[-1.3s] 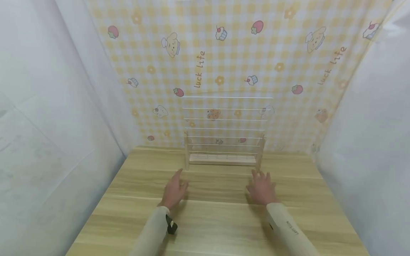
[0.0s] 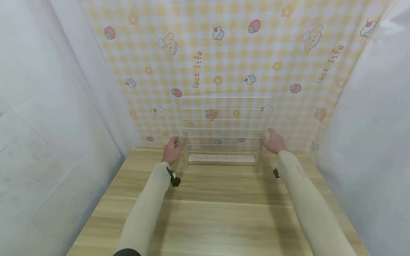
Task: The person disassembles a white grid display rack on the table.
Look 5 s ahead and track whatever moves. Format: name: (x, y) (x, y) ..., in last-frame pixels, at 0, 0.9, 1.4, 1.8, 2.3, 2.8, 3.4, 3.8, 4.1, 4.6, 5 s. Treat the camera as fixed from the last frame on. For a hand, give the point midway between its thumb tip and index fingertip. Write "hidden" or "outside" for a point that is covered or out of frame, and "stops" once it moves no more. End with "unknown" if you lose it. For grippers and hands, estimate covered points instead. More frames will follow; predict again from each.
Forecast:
white wire grid panel: (224, 129) (224, 129) (224, 129) (222, 130) (218, 134) (214, 137) (212, 138) stops
wooden rack base: (222, 159) (222, 159) (222, 160) (221, 161) (217, 165) (214, 169) stops
left hand: (177, 139) (182, 132) (182, 133) (180, 137) (174, 147) (170, 158) stops
right hand: (265, 133) (261, 131) (262, 134) (260, 134) (255, 134) (249, 133) (246, 133) (246, 134) (242, 137) (223, 138) (219, 136)

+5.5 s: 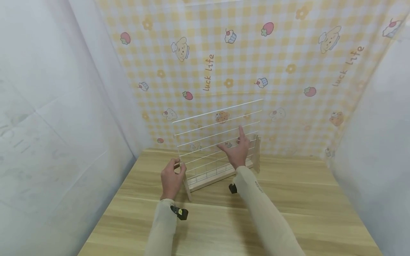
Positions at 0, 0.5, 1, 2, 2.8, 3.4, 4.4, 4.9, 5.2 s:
white wire grid panel: (222, 142) (221, 141) (222, 135) (220, 119) (242, 109) (268, 126) (273, 162) (281, 174) (284, 181)
right hand: (227, 135) (224, 135) (225, 130) (227, 112) (252, 99) (275, 117) (278, 145) (279, 155) (281, 161)

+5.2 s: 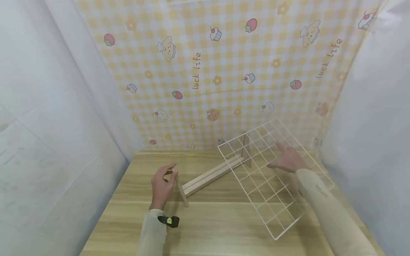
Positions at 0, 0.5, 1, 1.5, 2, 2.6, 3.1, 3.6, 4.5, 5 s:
white wire grid panel: (275, 174) (280, 181) (281, 188) (278, 194) (278, 195) (276, 195) (275, 193) (274, 191) (268, 189) (269, 189)
left hand: (174, 169) (173, 171) (174, 173) (173, 174) (174, 176) (176, 181) (178, 187) (183, 192) (192, 198) (198, 201)
right hand: (271, 154) (273, 162) (270, 170) (267, 179) (265, 183) (264, 185) (262, 185) (261, 183) (256, 182) (256, 182)

